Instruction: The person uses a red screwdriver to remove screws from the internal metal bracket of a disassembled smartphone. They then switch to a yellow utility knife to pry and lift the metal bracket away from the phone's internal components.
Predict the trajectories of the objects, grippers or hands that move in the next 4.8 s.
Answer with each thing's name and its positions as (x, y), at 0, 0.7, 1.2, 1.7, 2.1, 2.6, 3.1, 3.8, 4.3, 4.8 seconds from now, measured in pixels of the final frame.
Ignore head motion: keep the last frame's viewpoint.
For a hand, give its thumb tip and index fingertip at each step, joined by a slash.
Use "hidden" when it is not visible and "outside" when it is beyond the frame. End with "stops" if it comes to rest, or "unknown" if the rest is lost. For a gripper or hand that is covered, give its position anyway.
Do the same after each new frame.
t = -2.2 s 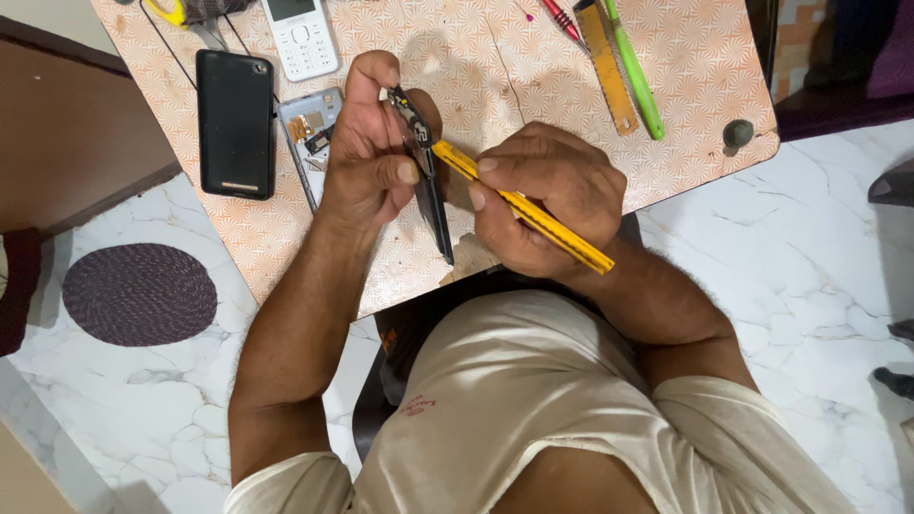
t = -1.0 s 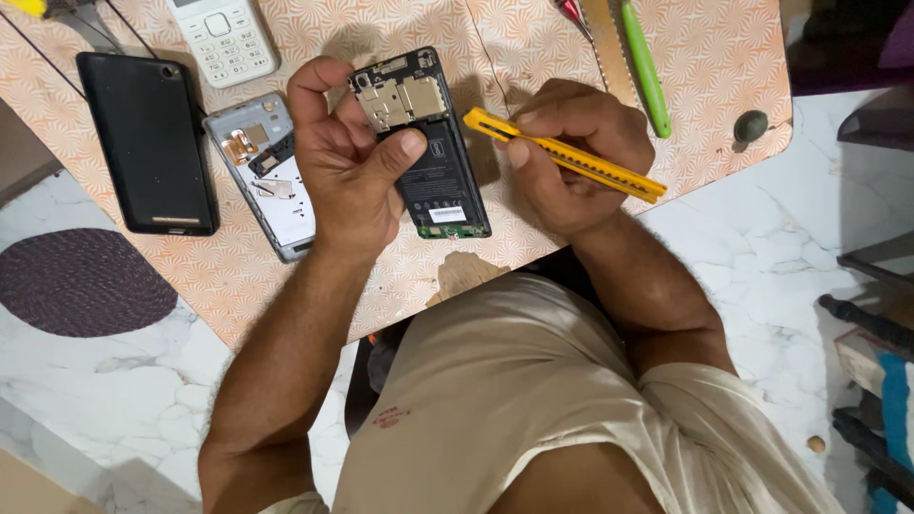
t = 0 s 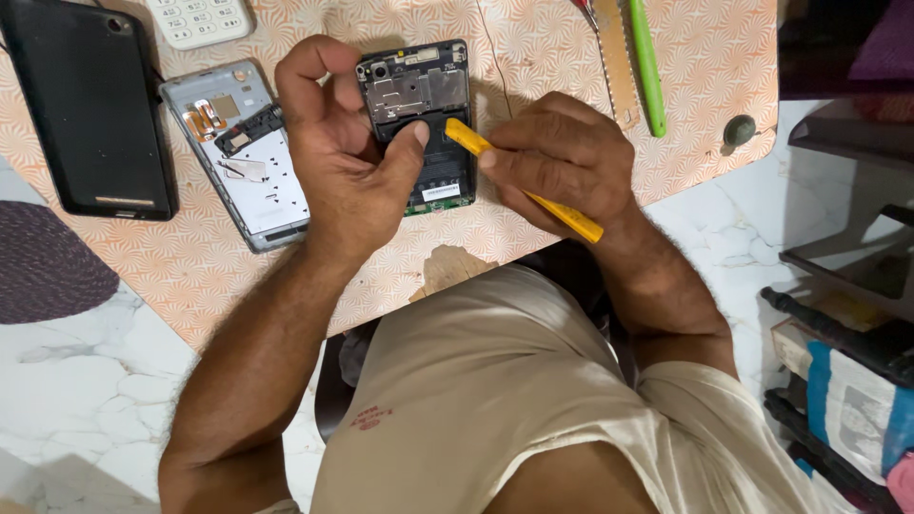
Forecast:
opened smartphone with exposed battery: (418, 127) (424, 130) (414, 130) (414, 127) (419, 133) (424, 137) (429, 139) stops
yellow utility knife: (524, 180) (538, 170) (565, 164) (527, 169) (518, 170) (515, 182) (507, 191) (526, 176) (509, 186) (499, 186)
metal phone bracket with black edge: (414, 81) (424, 91) (412, 80) (413, 74) (421, 85) (429, 88) (434, 91) (437, 95) (437, 93) (436, 86)
left hand: (420, 124)/(357, 68) (415, 137)/(365, 71) (408, 120)/(360, 62) (406, 113)/(360, 56) (411, 123)/(371, 66) (415, 130)/(378, 67) (415, 138)/(380, 72) (418, 137)/(383, 75) (418, 137)/(385, 69) (417, 128)/(388, 65)
right hand: (477, 164)/(486, 156) (487, 160)/(500, 143) (537, 152)/(539, 138) (496, 163)/(503, 148) (482, 156)/(489, 152) (480, 181)/(489, 170) (476, 194)/(484, 180) (494, 160)/(501, 158) (479, 185)/(488, 174) (481, 178)/(489, 177)

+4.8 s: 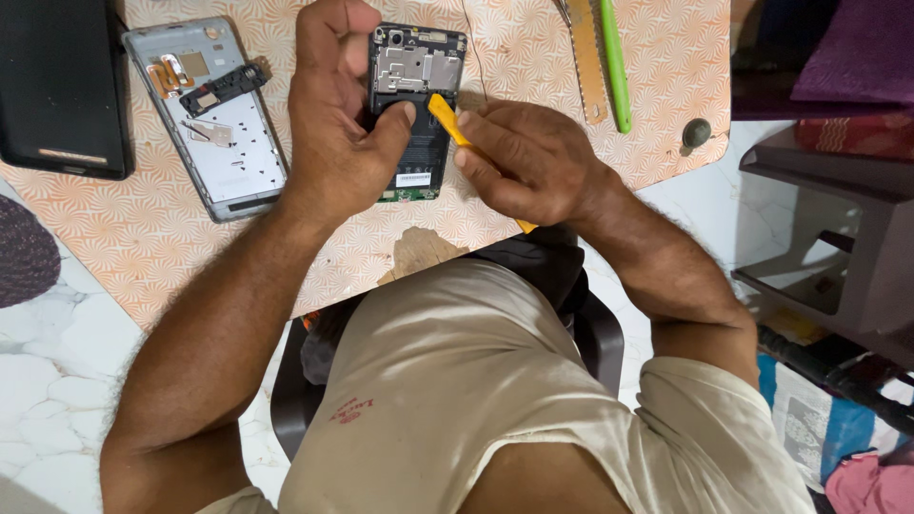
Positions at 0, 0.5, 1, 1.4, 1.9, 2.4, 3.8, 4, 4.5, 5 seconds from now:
yellow utility knife: (478, 161) (506, 162) (476, 163) (447, 170) (425, 165) (420, 167) (425, 159) (431, 157) (539, 135) (554, 118)
metal phone bracket with black edge: (418, 60) (422, 67) (433, 70) (429, 64) (428, 59) (427, 55) (429, 53) (448, 50) (453, 48) (467, 56)
left hand: (397, 104)/(371, 33) (401, 108)/(379, 33) (410, 118)/(392, 44) (407, 118)/(387, 33) (414, 114)/(383, 31) (409, 111)/(384, 28) (400, 112)/(388, 23) (401, 112)/(389, 23) stops
right hand: (460, 154)/(469, 151) (473, 152)/(481, 139) (454, 142)/(459, 139) (442, 165)/(443, 155) (433, 141)/(440, 133) (435, 140)/(431, 137) (437, 150)/(435, 151) (436, 150)/(437, 148) (502, 133)/(511, 119) (540, 126)/(523, 96)

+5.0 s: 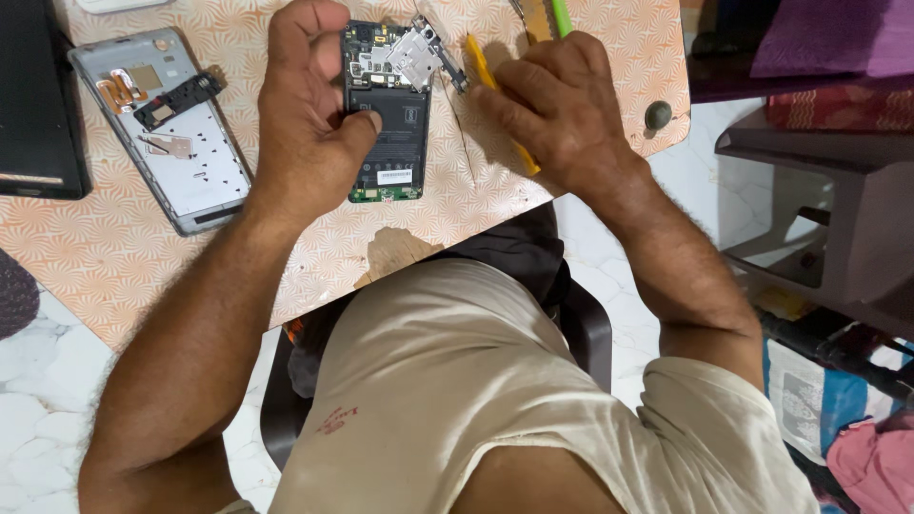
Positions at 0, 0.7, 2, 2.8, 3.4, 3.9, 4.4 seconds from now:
yellow utility knife: (501, 104) (517, 125) stops
metal phone bracket with black edge: (421, 54) (420, 56) (438, 51) (479, 28) (479, 7) (444, 10) (451, 7)
left hand: (365, 112)/(344, 26) (363, 113)/(341, 25) (370, 104)/(344, 25) (376, 105)/(338, 33) (373, 98)/(338, 24) (376, 94)/(342, 19) (373, 91)/(342, 5)
right hand: (502, 118)/(480, 89) (452, 104)/(468, 59) (468, 61)/(490, 23) (518, 34)/(545, 5) (491, 59)/(484, 42) (461, 68)/(450, 55) (459, 63)/(449, 55)

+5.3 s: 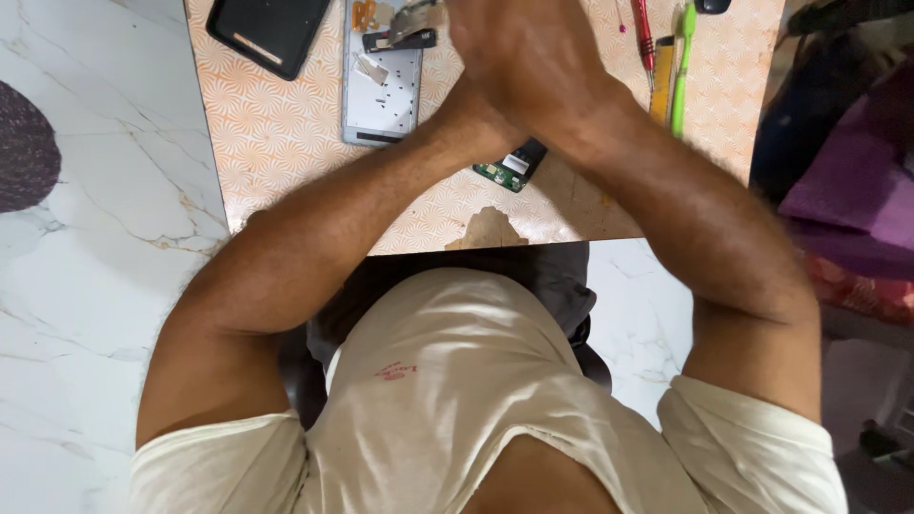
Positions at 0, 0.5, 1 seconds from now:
opened smartphone with exposed battery: (521, 154) (528, 153) (509, 101)
metal phone bracket with black edge: (414, 19) (385, 42) (344, 54)
left hand: (556, 97)/(552, 90) (573, 107)/(562, 76) (507, 80)/(512, 14)
right hand: (485, 22)/(467, 2) (416, 30)/(418, 30) unknown

